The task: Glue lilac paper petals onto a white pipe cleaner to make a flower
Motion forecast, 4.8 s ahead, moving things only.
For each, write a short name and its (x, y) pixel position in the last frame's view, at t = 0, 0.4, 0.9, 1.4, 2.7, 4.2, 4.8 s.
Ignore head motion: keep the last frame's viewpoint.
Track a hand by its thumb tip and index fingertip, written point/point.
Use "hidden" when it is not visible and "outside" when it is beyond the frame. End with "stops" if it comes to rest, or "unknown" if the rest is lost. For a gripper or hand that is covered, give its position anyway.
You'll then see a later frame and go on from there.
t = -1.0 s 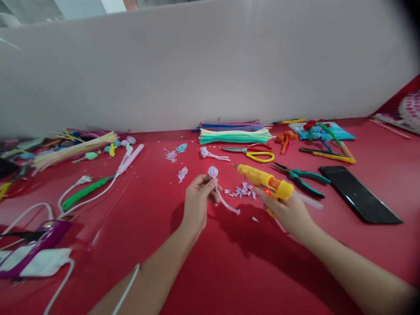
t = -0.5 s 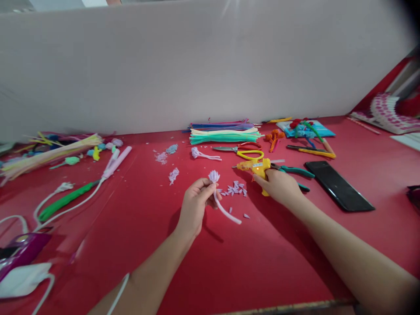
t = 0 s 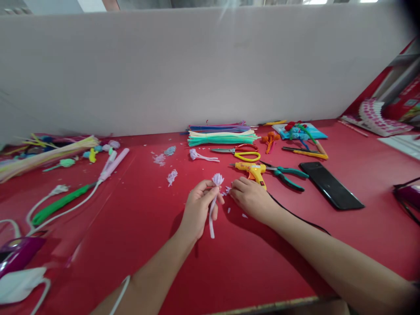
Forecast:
lilac flower on pipe cleaner stem: (217, 183) (218, 184) (219, 183) (219, 185) (231, 192) (228, 197) (228, 199)
small lilac petal: hidden hidden hidden (233, 184) (236, 192) (236, 200) (236, 199)
left hand: (219, 187)/(219, 191) (220, 187)/(219, 193) (220, 188)/(219, 193) (222, 189)/(220, 194) (230, 198)/(229, 201) (223, 203)/(230, 201) (224, 203)/(232, 198)
right hand: (232, 196)/(234, 197) (238, 190)/(234, 191) (240, 191)/(235, 193) (237, 189)/(235, 193) (240, 195)/(239, 194) (237, 200)/(238, 205) (240, 197)/(238, 204)

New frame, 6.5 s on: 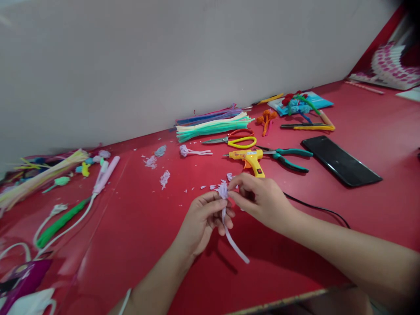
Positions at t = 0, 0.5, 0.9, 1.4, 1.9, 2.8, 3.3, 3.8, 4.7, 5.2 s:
lilac flower on pipe cleaner stem: (223, 193) (223, 193) (223, 192) (224, 194) (224, 194) (220, 200) (221, 201) (213, 197) (200, 181) (198, 181)
yellow hot glue gun: (250, 157) (250, 157) (250, 157) (250, 157) (250, 157) (250, 157) (250, 157) (250, 157) (250, 148) (245, 172)
small lilac petal: (227, 192) (227, 191) (227, 192) (228, 193) (228, 193) (227, 201) (228, 201) hidden hidden hidden
left hand: (228, 201)/(229, 204) (228, 202)/(230, 204) (228, 201)/(229, 204) (229, 203)/(229, 205) (229, 202)/(228, 206) (217, 206)/(222, 201) (217, 205)/(227, 199) (214, 202)/(220, 194) (205, 186)/(209, 190) (203, 187)/(203, 190)
right hand: (232, 195)/(230, 191) (233, 195)/(231, 193) (233, 196)/(230, 192) (234, 198)/(231, 194) (233, 197)/(231, 194) (230, 202)/(228, 207) (231, 200)/(228, 204) (236, 182)/(244, 191) (245, 169)/(247, 163) (237, 188)/(235, 188)

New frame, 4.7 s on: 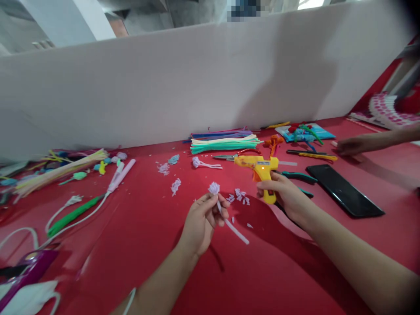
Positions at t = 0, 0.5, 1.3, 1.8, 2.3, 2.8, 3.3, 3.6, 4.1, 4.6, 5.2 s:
yellow hot glue gun: (261, 167) (256, 188) (250, 210) (249, 209) (248, 208) (247, 210) (249, 209) (249, 209) (250, 206) stops
left hand: (219, 196)/(222, 200) (216, 196)/(216, 200) (212, 197)/(213, 205) stops
right hand: (257, 185)/(257, 180) (249, 201)/(246, 202) (245, 218)/(249, 219) (243, 217)/(250, 221) (242, 216)/(250, 221) (243, 218)/(252, 220) (242, 217)/(252, 221) (244, 216)/(252, 219) (244, 215)/(246, 218) stops

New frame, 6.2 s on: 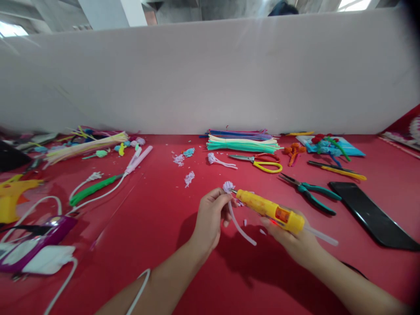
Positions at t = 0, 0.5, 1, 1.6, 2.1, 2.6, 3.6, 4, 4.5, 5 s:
lilac flower on pipe cleaner stem: (228, 189) (226, 187) (225, 184) (231, 188) (235, 191) (247, 202) (251, 205) (250, 205) (253, 202) (247, 208)
yellow hot glue gun: (271, 209) (268, 209) (276, 178) (277, 181) stops
small lilac petal: hidden hidden hidden hidden (255, 198) (257, 205) (256, 207) (256, 207) (260, 205) (255, 213)
left hand: (232, 195)/(231, 204) (230, 193)/(231, 202) (229, 189)/(229, 196) (233, 193)/(233, 201) (237, 196)/(235, 204) (249, 209)/(245, 217) (246, 215)/(246, 224) (247, 214)/(247, 222) (253, 211)/(254, 218) (243, 215)/(249, 221)
right hand: (262, 218)/(263, 223) (261, 219)/(264, 225) (272, 190)/(273, 191) (263, 206)/(259, 208) (260, 201)/(257, 204) (264, 209)/(258, 208) (262, 211)/(260, 214) (263, 212)/(259, 212) (269, 213)/(261, 212) (269, 218)/(268, 220)

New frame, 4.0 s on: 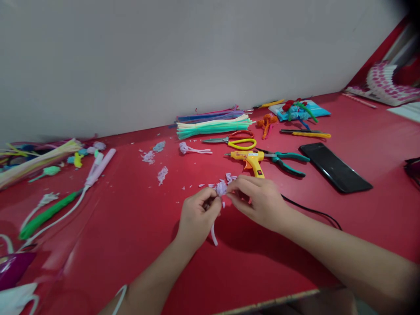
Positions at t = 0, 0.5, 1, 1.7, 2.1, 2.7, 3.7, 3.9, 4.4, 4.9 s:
lilac flower on pipe cleaner stem: (221, 191) (222, 188) (216, 195) (219, 201) (220, 200) (220, 199) (216, 193) (214, 193) (220, 197) (219, 195)
left hand: (219, 200)/(220, 208) (222, 197)/(225, 203) (212, 203)/(218, 208) (210, 206)/(220, 201) (211, 206)/(219, 199) (210, 204)/(218, 200) (208, 201)/(215, 205) (208, 201)/(214, 205) (211, 202)/(218, 201) (211, 202)/(218, 200)
right hand: (233, 195)/(229, 196) (236, 195)/(230, 195) (234, 201)/(234, 203) (230, 201)/(228, 205) (229, 200)/(230, 204) (230, 198)/(233, 205) (229, 195)/(235, 199) (230, 189)/(234, 203) (228, 197)/(227, 201) (229, 194)/(236, 202)

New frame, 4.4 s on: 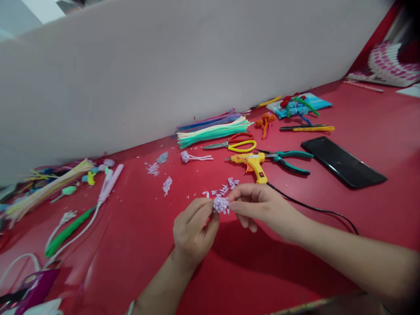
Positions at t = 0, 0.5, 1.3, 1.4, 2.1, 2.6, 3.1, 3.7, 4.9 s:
lilac flower on pipe cleaner stem: (220, 205) (219, 203) (211, 188) (209, 188) (198, 186) stops
yellow hot glue gun: (253, 161) (253, 161) (244, 160) (241, 155) (237, 193) stops
left hand: (213, 211)/(220, 209) (214, 210)/(219, 208) (213, 194)/(216, 201) (212, 194)/(212, 201) (202, 191)/(202, 196) stops
right hand: (228, 205)/(228, 209) (228, 202)/(237, 210) (249, 167)/(254, 165) (247, 168)/(249, 162) (233, 205)/(233, 200) (233, 202)/(242, 207) stops

